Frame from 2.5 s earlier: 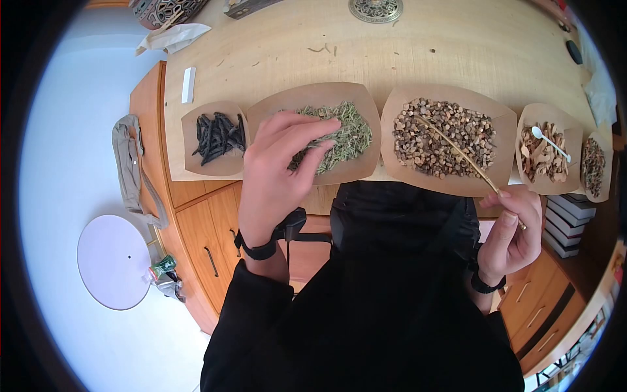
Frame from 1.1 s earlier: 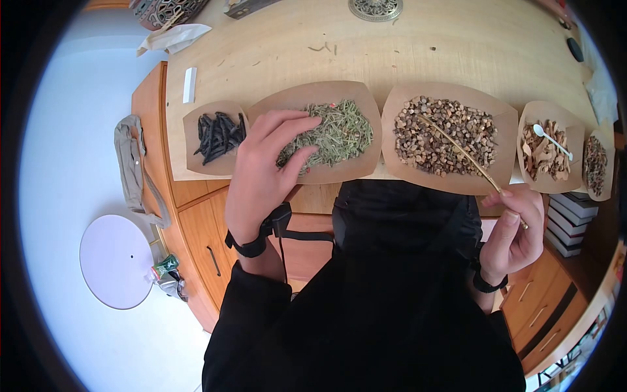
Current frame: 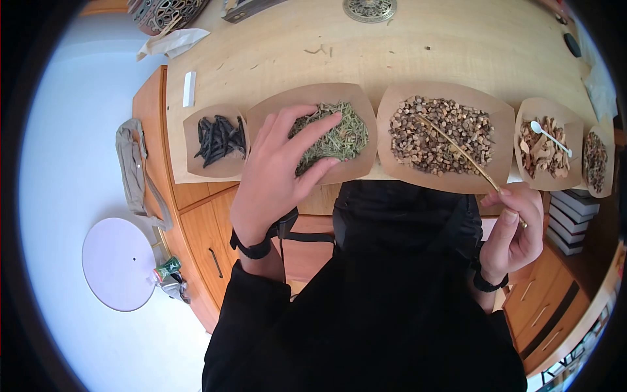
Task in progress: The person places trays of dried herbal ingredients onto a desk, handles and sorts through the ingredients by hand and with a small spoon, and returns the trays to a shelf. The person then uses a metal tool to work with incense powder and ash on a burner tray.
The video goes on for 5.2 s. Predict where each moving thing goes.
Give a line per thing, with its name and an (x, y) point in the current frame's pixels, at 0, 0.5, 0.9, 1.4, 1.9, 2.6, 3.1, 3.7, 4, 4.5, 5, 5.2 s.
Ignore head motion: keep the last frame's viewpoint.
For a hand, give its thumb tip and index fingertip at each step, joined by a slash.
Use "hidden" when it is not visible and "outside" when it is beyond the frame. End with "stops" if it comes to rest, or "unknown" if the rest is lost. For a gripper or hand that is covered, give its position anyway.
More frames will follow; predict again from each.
long brass spoon: hidden (471, 159) (471, 159) (469, 157) (470, 160) (391, 168) (337, 164) (371, 153) (340, 173) (352, 175) (363, 160) (334, 184)
handful of dried green herbs: hidden (304, 139) (297, 131) (290, 130) (294, 127) (293, 133) (292, 134) (289, 138) (290, 137) (284, 140) (281, 143) (279, 153)
left hand: (325, 159)/(335, 118) (317, 146)/(322, 116) (306, 135)/(304, 101) (273, 116)/(296, 95) (288, 121)/(303, 96) (266, 123)/(306, 105) (240, 108)/(304, 104) (237, 111)/(296, 104) (233, 111)/(299, 107) (226, 117)/(294, 110) (222, 119)/(286, 109) (219, 122)/(287, 109)

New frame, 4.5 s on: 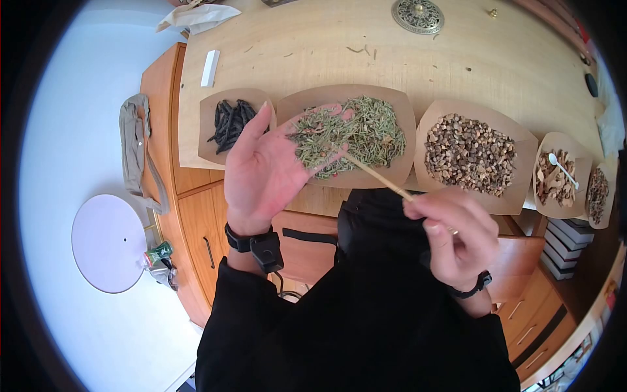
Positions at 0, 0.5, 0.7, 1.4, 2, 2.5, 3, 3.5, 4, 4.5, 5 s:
long brass spoon: (386, 182) (396, 169) (367, 190) (388, 168) (349, 173) (378, 163) (472, 182) (473, 161) stops
handful of dried green herbs: (320, 137) (318, 139) (317, 150) hidden hidden hidden hidden hidden hidden hidden hidden
left hand: (262, 102)/(334, 107) (259, 104)/(326, 105) (257, 106)/(328, 104) (263, 116)/(329, 101) (265, 107)/(340, 96) (261, 115)/(323, 85) (392, 178)/(384, 120) (390, 182)/(388, 122) (388, 169)/(371, 115) (355, 163)/(340, 128) (203, 179)/(187, 181)
right hand: (421, 212)/(419, 193) (424, 203)/(426, 183) (397, 225)/(394, 202) (416, 215)/(418, 193) (399, 235)/(392, 219) (430, 225)/(436, 205) (508, 227)/(512, 213) (554, 217)/(564, 204) (607, 215)/(602, 209) unknown

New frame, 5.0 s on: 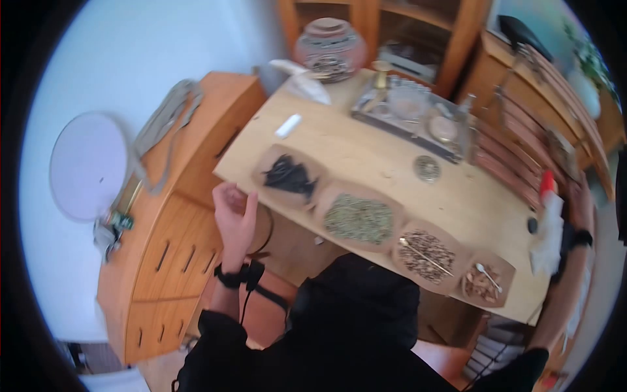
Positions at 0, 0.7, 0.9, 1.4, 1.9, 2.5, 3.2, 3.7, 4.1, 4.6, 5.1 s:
paper tray of green herbs: (358, 218) (358, 218) (358, 218) (358, 218) (358, 218) (358, 218) (358, 216) (351, 207) (401, 140) (547, 34) (567, 77)
paper tray of black sticks: (289, 176) (282, 174) (283, 150) (480, 103) (521, 107) stops
paper tray of tan slices with white spoon: (485, 280) (485, 280) (485, 280) (485, 280) (485, 280) (484, 280) (538, 188) (534, 178) stops
paper tray of mixed bark pieces: (575, 201) (563, 153) stops
left hand: (255, 193)/(238, 186) (247, 167)/(251, 171) (244, 147)/(247, 150) (440, 86)/(441, 90) (502, 96)/(500, 100) (384, 150)/(381, 146) (322, 217)/(315, 208) (309, 205)/(309, 196) (342, 124)/(355, 116) outside/(511, 4) (554, 50)/(547, 57)
right hand: (576, 184)/(577, 173) (542, 313)/(538, 305) (527, 328)/(525, 321) (511, 340)/(507, 333) (499, 356)/(495, 350) (505, 298)/(500, 292) (554, 210)/(548, 208) (550, 199)/(544, 203) (467, 282)/(470, 270) (458, 282)/(460, 267) (453, 281)/(456, 266)

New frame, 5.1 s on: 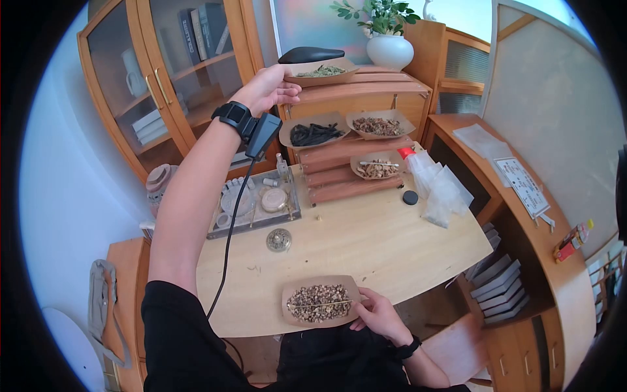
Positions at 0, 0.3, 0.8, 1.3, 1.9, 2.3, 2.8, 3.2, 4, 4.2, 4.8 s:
paper tray of brown chunks: (320, 302) (328, 296) (434, 127) (402, 60) (393, 70) (393, 70) (393, 70) (393, 70) (393, 70) hidden hidden
long brass spoon: (321, 304) (330, 299) (435, 131) (409, 60) (397, 68) hidden hidden hidden hidden hidden hidden
left hand: (290, 66)/(295, 76) (267, 91)/(267, 109) (239, 309)/(242, 301) (235, 317)/(224, 307) (226, 318)/(222, 311) (235, 314)/(234, 311) (236, 310)/(235, 307) (238, 308)/(240, 315) (245, 230)/(242, 219) (241, 228)/(242, 213) (238, 228)/(243, 212)
right hand: (354, 303)/(352, 290) (368, 294)/(361, 282) (479, 122)/(469, 118) (435, 62)/(432, 67) (441, 61)/(436, 74) (382, 279)/(380, 275) (381, 283)/(379, 278) (386, 282)/(389, 287) (356, 251)/(356, 245) (312, 213)/(310, 204) (284, 204)/(285, 198)

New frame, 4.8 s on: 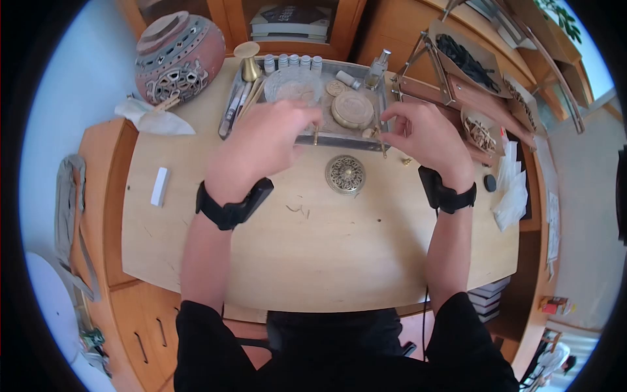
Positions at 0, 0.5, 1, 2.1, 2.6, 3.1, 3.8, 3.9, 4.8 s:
thin brass incense tool: (316, 129) (317, 131) (344, 127) (331, 110) (371, 79) (312, 76) (298, 90) (304, 85) (310, 88)
left hand: (295, 145)/(313, 120) (308, 146)/(319, 132) (327, 137)/(331, 133) (270, 111)/(261, 95) (254, 115)/(244, 90) (273, 120)/(264, 88) (273, 125)/(266, 97) stops
right hand: (389, 134)/(390, 124) (386, 167)/(397, 142) (368, 147)/(368, 125) (352, 116)/(355, 111) (362, 83)/(361, 77) (322, 69)/(322, 64) (308, 85)/(308, 81) (311, 82)/(311, 78) (321, 81)/(323, 78)

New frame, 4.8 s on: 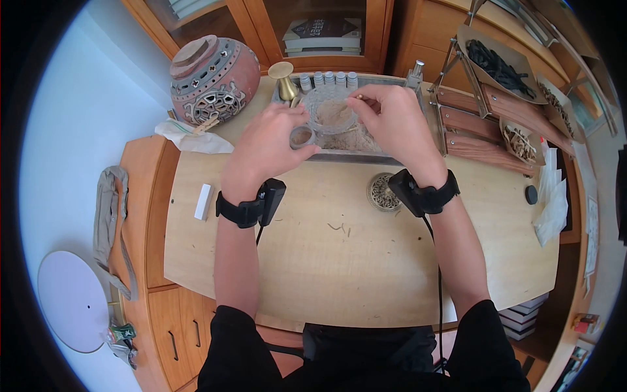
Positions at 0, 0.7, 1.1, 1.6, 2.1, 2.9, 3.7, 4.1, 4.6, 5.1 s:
thin brass incense tool: (346, 107) (337, 108) (343, 106) (354, 102) (345, 106) (350, 105) (350, 107) (342, 109) (364, 96) (357, 107)
right hand: (355, 100)/(356, 97) (349, 106)/(348, 102) (355, 101)/(356, 101) (364, 94)/(364, 94) (356, 101)/(355, 100) (359, 99)/(359, 98) (359, 101)/(359, 100) (355, 104)/(353, 101) (372, 89)/(373, 91) (364, 97)/(367, 100)

